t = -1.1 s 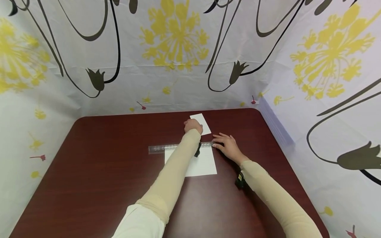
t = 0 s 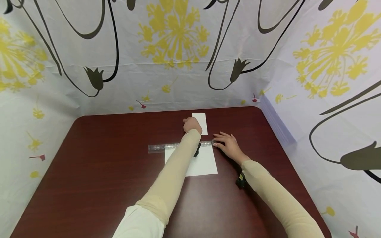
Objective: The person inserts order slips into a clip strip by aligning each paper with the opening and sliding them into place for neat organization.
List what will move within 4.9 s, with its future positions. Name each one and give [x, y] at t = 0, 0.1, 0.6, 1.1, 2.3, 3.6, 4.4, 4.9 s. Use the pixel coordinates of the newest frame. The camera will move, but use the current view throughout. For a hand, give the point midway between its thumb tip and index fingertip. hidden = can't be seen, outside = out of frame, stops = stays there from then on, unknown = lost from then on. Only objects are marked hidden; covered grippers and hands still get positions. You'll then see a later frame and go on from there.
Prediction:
white paper order slip: [200, 124] [199, 124] [198, 124] [199, 124] [199, 123] [199, 120] [191, 118] [174, 119]
left hand: [196, 123] [196, 123] [197, 127] [195, 124] [196, 126] [196, 121] [188, 119] [171, 122]

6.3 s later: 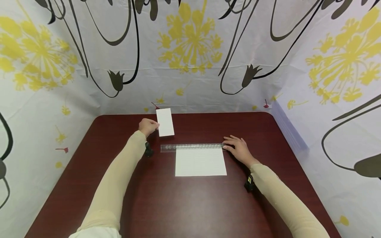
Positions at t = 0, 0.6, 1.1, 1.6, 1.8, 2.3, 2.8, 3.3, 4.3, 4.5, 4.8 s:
white paper order slip: [165, 122] [157, 125] [153, 127] [150, 130] [148, 131] [145, 136] [144, 141] [145, 147] [146, 157] [148, 159] [147, 161]
left hand: [162, 126] [154, 128] [149, 130] [146, 133] [144, 135] [141, 140] [140, 145] [141, 151] [142, 161] [143, 164] [143, 166]

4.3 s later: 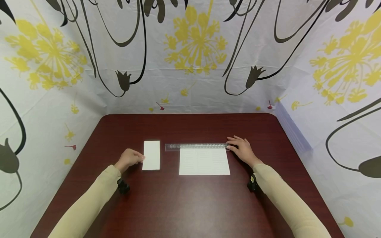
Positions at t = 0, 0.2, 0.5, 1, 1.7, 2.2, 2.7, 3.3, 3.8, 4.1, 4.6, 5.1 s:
white paper order slip: [151, 155] [152, 157] [152, 160] [154, 159] [157, 160] [159, 160] [161, 159] [164, 159] [166, 159] [168, 159] [170, 159] [172, 160]
left hand: [147, 160] [148, 162] [148, 164] [149, 164] [152, 163] [154, 163] [156, 163] [160, 162] [161, 162] [163, 162] [165, 162] [167, 161]

